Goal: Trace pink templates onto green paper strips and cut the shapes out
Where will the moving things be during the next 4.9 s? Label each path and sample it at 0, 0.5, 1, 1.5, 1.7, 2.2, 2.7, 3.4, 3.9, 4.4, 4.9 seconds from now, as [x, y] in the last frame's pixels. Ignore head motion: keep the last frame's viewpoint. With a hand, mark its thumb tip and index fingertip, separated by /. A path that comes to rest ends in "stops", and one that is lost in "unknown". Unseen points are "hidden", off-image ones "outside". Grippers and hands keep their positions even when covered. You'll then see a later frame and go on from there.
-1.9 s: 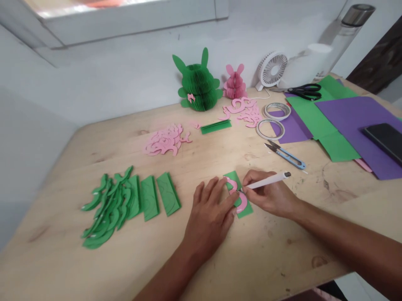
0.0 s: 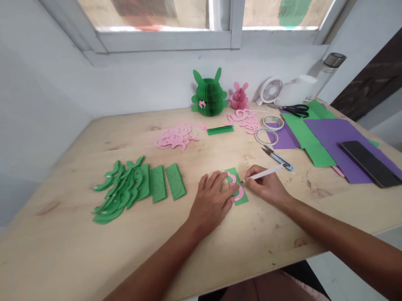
white pen: [264, 173] [264, 176] [263, 177] [263, 178] [263, 178] [264, 178] [266, 179] [267, 181] [266, 182] [266, 179] [264, 179]

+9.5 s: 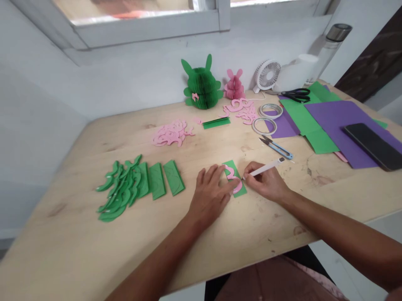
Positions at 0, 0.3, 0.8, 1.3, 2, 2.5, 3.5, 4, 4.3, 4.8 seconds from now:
white pen: [264, 168] [264, 168] [264, 169] [263, 169] [258, 180] stops
right hand: [245, 177]/[245, 179] [245, 178]/[246, 179] [246, 179]/[246, 181] [245, 179]/[247, 181] [238, 192]/[238, 194] stops

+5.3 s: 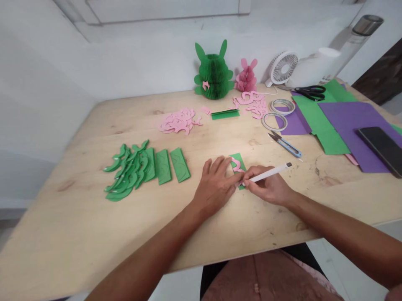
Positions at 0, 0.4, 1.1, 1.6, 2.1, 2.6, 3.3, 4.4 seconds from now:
white pen: [266, 174] [266, 176] [266, 175] [268, 173] [269, 172] [270, 170] [271, 169] [272, 166]
right hand: [245, 184]/[245, 186] [245, 184]/[244, 188] [246, 184]/[246, 187] [248, 183]/[247, 186] [250, 181]/[248, 183] [250, 180]/[249, 182] [251, 179]/[250, 181] [253, 176]/[253, 178]

